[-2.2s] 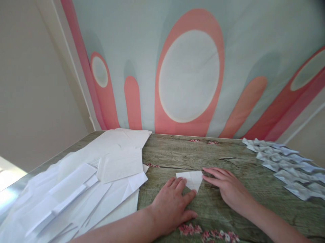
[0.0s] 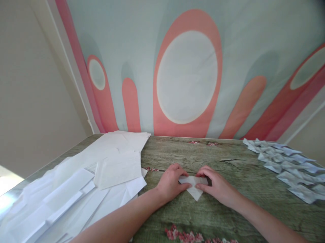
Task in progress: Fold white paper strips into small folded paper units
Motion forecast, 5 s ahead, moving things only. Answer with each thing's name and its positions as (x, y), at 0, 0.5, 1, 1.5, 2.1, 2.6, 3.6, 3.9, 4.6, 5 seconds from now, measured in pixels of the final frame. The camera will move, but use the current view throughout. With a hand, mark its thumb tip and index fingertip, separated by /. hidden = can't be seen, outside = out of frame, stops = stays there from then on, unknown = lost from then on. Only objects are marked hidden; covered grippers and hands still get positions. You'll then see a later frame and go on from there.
left hand: (189, 186)/(189, 178) (190, 187)/(188, 178) (191, 188)/(191, 178) (190, 188)/(190, 179) (191, 188)/(193, 184) (194, 189)/(193, 186) (204, 216)/(193, 187) (206, 220)/(193, 187) (203, 217)/(193, 186) (204, 218)/(193, 185)
right hand: (199, 185)/(198, 180) (198, 185)/(198, 179) (198, 185)/(198, 182) (198, 186)/(199, 184) (197, 186)/(197, 187) (200, 187)/(194, 188) (203, 194)/(195, 187) (201, 199)/(195, 187) (207, 192)/(205, 188) (205, 191)/(197, 186)

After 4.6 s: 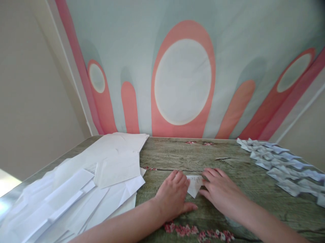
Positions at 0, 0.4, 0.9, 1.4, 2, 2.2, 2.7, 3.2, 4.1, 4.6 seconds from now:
small folded white paper triangle: (193, 184) (191, 185) (189, 184) (191, 184) (191, 184) (191, 183) (191, 186) (192, 188) (191, 189) (188, 174)
left hand: (198, 210)/(189, 183) (199, 212)/(189, 182) (193, 208)/(182, 181) (190, 207)/(179, 187) (186, 185)/(179, 181) (186, 183)/(179, 178) (186, 191)/(180, 178) (186, 192)/(180, 179) (184, 183)/(184, 183) (180, 178)/(184, 176)
right hand: (202, 188)/(201, 185) (200, 187)/(193, 183) (200, 187)/(193, 182) (210, 187)/(202, 183) (199, 179)/(201, 187) (197, 179)/(200, 181) (199, 185)/(198, 181) (200, 186)/(199, 182) (197, 185)/(198, 186) (199, 178)/(195, 179)

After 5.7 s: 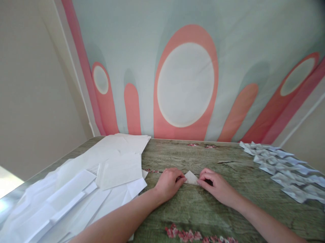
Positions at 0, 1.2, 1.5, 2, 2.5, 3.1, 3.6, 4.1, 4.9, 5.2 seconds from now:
left hand: (185, 179)/(185, 182) (201, 214)/(194, 181) (201, 215)/(195, 181) (198, 209)/(195, 181) (197, 207)/(196, 182) (199, 210)/(195, 181) stops
right hand: (199, 181)/(203, 188) (200, 179)/(201, 184) (200, 179)/(201, 184) (200, 180)/(202, 184) (200, 179)/(202, 183) (200, 178)/(200, 180) (199, 186)/(194, 187) (200, 184)/(195, 187) (204, 186)/(195, 183) (211, 187)/(205, 187)

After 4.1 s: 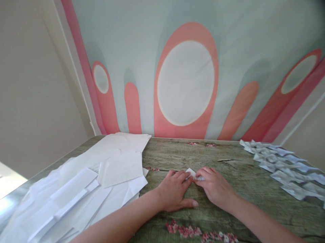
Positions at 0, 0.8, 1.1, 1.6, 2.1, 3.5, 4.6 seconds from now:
small folded white paper triangle: (192, 174) (191, 174) (193, 176) (191, 173) (191, 174) (187, 175) (191, 200)
left hand: (199, 207)/(194, 179) (200, 207)/(195, 179) (199, 208)/(194, 179) (200, 210)/(195, 178) (199, 207)/(195, 178) (187, 198)/(181, 180) (192, 210)/(190, 185)
right hand: (199, 182)/(195, 184) (203, 184)/(195, 181) (210, 185)/(205, 184) (202, 184)/(195, 181) (202, 188)/(193, 180) (201, 185)/(193, 182) (208, 206)/(202, 193)

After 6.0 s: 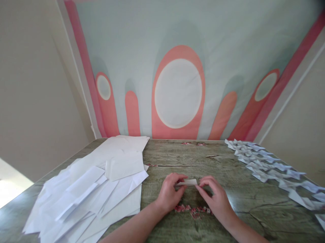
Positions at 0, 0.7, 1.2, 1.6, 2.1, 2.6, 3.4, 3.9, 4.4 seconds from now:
small folded white paper triangle: (188, 182) (190, 183) (189, 187) (190, 188) (192, 175) stops
left hand: (185, 187)/(188, 180) (188, 187)/(188, 190) (185, 189)/(190, 190) (185, 191)/(191, 193) (178, 177)/(176, 173) (178, 175)/(179, 174) (177, 175)/(178, 173) (178, 175)/(177, 173) (180, 177)/(182, 176)
right hand: (200, 186)/(201, 189) (202, 189)/(196, 183) (201, 189)/(195, 186) (201, 189)/(196, 188) (203, 182)/(202, 183) (201, 185)/(200, 187) (200, 186)/(199, 188) (200, 187)/(198, 188) (202, 184)/(200, 186)

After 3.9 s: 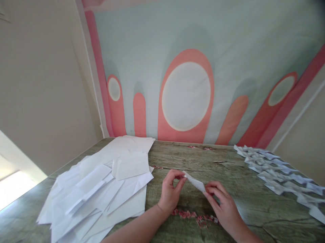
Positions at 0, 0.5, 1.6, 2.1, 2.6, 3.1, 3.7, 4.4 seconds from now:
left hand: (184, 179)/(184, 176) (187, 181)/(188, 180) (186, 179)/(187, 182) (185, 183)/(189, 183) (190, 185)/(191, 187) (190, 191)/(197, 188) (191, 192)/(193, 190) (190, 189)/(190, 181)
right hand: (207, 193)/(205, 195) (209, 190)/(208, 192) (209, 188)/(209, 190) (210, 188)/(210, 189) (210, 186)/(207, 185) (206, 192)/(205, 194) (207, 191)/(205, 192) (208, 189)/(206, 189)

